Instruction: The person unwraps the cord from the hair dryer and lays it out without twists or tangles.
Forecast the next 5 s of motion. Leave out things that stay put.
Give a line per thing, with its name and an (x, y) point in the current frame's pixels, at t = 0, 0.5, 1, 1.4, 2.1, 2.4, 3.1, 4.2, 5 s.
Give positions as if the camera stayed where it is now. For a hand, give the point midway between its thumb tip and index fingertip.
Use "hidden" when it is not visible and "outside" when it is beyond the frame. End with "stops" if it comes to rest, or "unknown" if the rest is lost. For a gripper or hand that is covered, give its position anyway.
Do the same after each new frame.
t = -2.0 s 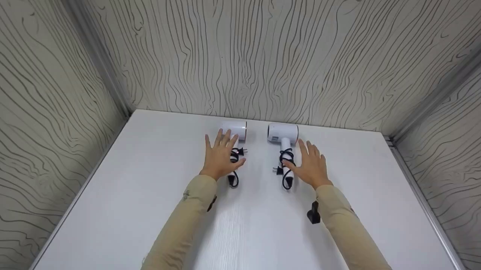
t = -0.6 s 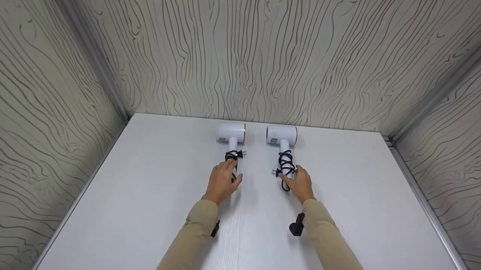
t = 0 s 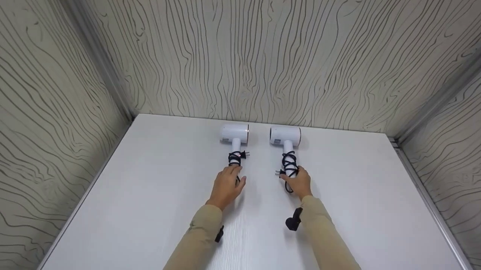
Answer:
white hair dryer with black cord: (289, 149) (289, 149) (290, 149) (291, 150) (291, 148) (291, 150) (288, 154) (279, 161) (269, 166)
left hand: (249, 178) (249, 180) (250, 180) (250, 179) (250, 177) (252, 177) (252, 172) (248, 169) (247, 168)
right hand: (295, 178) (300, 179) (304, 178) (306, 179) (310, 178) (313, 180) (313, 185) (307, 188) (301, 191)

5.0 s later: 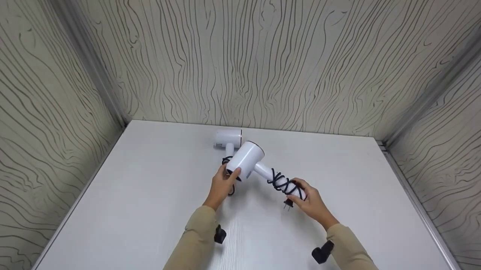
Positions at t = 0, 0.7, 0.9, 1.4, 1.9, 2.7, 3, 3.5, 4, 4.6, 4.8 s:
white hair dryer with black cord: (262, 170) (259, 174) (258, 174) (257, 176) (257, 178) (251, 169) (249, 164) (246, 158) (246, 158) (248, 162) (248, 162)
left hand: (240, 172) (240, 178) (239, 178) (237, 178) (237, 180) (234, 177) (231, 174) stops
right hand: (294, 194) (292, 196) (291, 195) (297, 195) (298, 195) (303, 189) (302, 195) (301, 205) (300, 203) (310, 198) (312, 196)

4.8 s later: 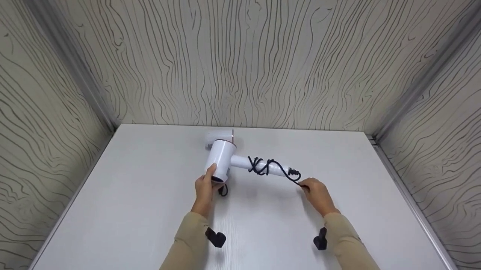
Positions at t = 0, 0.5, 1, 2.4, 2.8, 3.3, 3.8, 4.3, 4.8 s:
right hand: (306, 192) (307, 189) (303, 192) (286, 184) (293, 177) (299, 176) (305, 180) (309, 186) (309, 197)

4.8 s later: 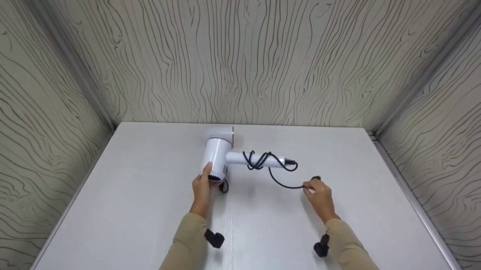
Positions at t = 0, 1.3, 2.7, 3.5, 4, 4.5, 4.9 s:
white hair dryer with black cord: (236, 158) (239, 158) (241, 160) (242, 163) (241, 166) stops
right hand: (309, 193) (304, 196) (283, 182) unknown

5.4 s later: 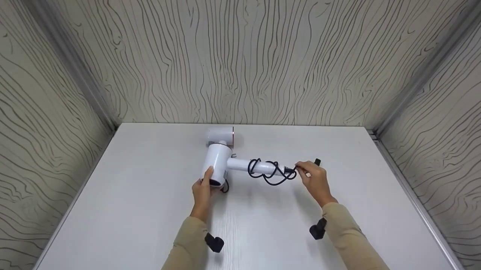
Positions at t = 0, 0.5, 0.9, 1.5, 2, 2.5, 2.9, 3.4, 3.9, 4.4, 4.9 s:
right hand: (302, 173) (304, 179) (303, 189) (303, 198) (302, 203) (302, 201) (302, 200) (297, 196) (287, 190) (280, 188) (287, 183)

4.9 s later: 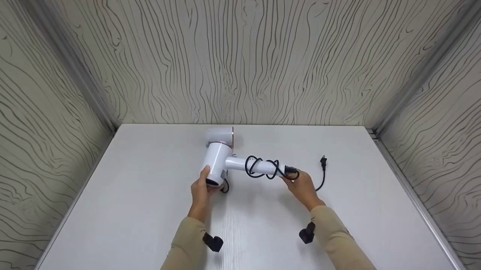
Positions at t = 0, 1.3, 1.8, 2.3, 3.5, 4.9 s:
white hair dryer with black cord: (235, 164) (238, 171) (235, 167) (230, 161) (228, 157) (227, 156)
right hand: (287, 182) (295, 174) (295, 177) (293, 183) (305, 197) (314, 204)

